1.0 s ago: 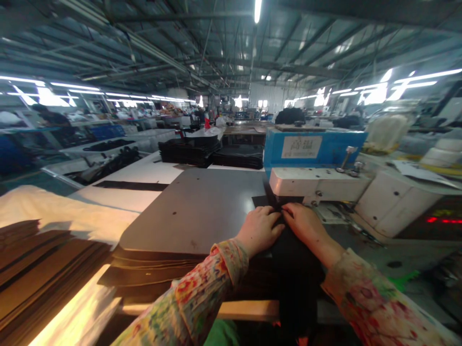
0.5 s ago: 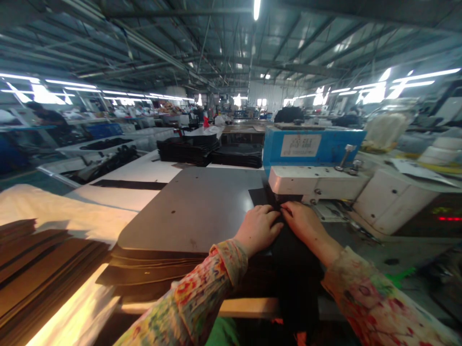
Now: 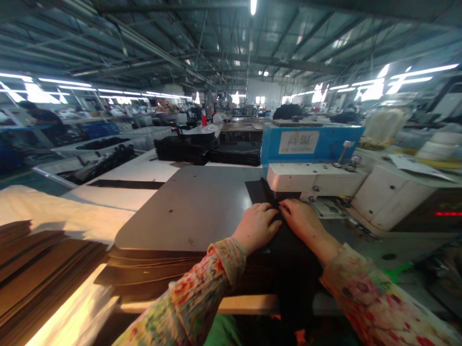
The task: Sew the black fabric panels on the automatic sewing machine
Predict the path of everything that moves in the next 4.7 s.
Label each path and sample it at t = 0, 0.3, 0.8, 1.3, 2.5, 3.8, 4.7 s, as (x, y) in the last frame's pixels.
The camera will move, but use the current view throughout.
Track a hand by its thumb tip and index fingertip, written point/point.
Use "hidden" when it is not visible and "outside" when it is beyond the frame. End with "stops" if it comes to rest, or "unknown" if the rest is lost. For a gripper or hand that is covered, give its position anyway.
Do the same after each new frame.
black fabric panels: (292, 259) (292, 259) (291, 254) (290, 250) (285, 241) (257, 186) (245, 177)
left hand: (282, 223)/(280, 215) (282, 223)/(280, 215) (282, 223)/(280, 215) (283, 223)/(281, 216) (282, 223)/(281, 216) (270, 212)/(276, 210) (251, 201)/(251, 199)
right hand: (282, 207)/(279, 206) (282, 207)/(279, 206) (282, 207)/(279, 206) (282, 206)/(279, 206) (282, 207)/(279, 206) (281, 206)/(280, 208) (288, 219)/(281, 218)

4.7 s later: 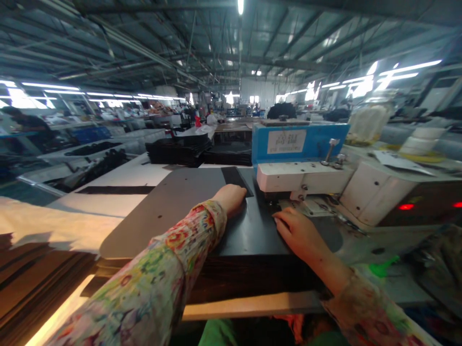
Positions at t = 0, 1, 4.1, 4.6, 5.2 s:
black fabric panels: hidden hidden (235, 258) (279, 265) (281, 258)
left hand: (242, 203)/(242, 200) (237, 195)/(238, 197) (252, 323)/(255, 259) (252, 212)/(252, 196) (263, 206)/(268, 212)
right hand: (277, 220)/(271, 218) (272, 236)/(265, 231) unknown

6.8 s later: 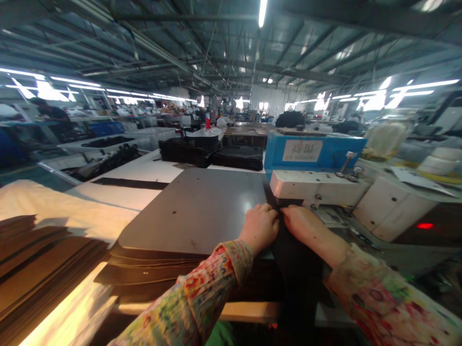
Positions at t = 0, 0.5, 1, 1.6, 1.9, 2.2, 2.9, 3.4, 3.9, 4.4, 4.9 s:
black fabric panels: (297, 269) (300, 270) (299, 269) (296, 267) (296, 265) (295, 263) (293, 260) (292, 256) (291, 253) (290, 250) (287, 245)

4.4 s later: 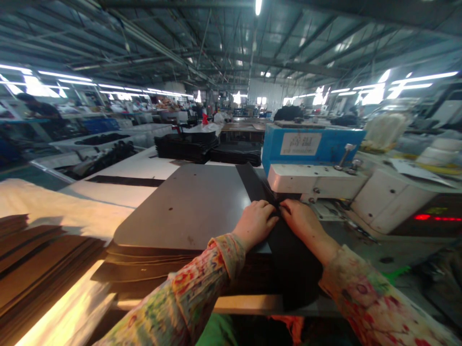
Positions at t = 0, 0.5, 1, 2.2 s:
black fabric panels: (287, 244) (285, 239) (282, 233) (253, 184)
left hand: (279, 219)/(277, 214) (279, 219)/(277, 214) (279, 219)/(277, 214) (270, 211)/(273, 210)

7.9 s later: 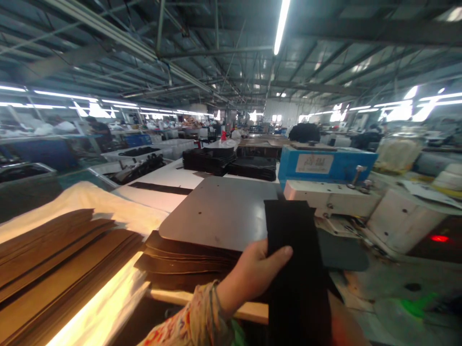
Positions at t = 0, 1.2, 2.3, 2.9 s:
black fabric panels: (297, 274) (309, 275) (313, 273) (311, 272)
left hand: (295, 256)/(299, 260) (289, 231)/(294, 229) (295, 232)/(293, 228) (294, 230)/(295, 227)

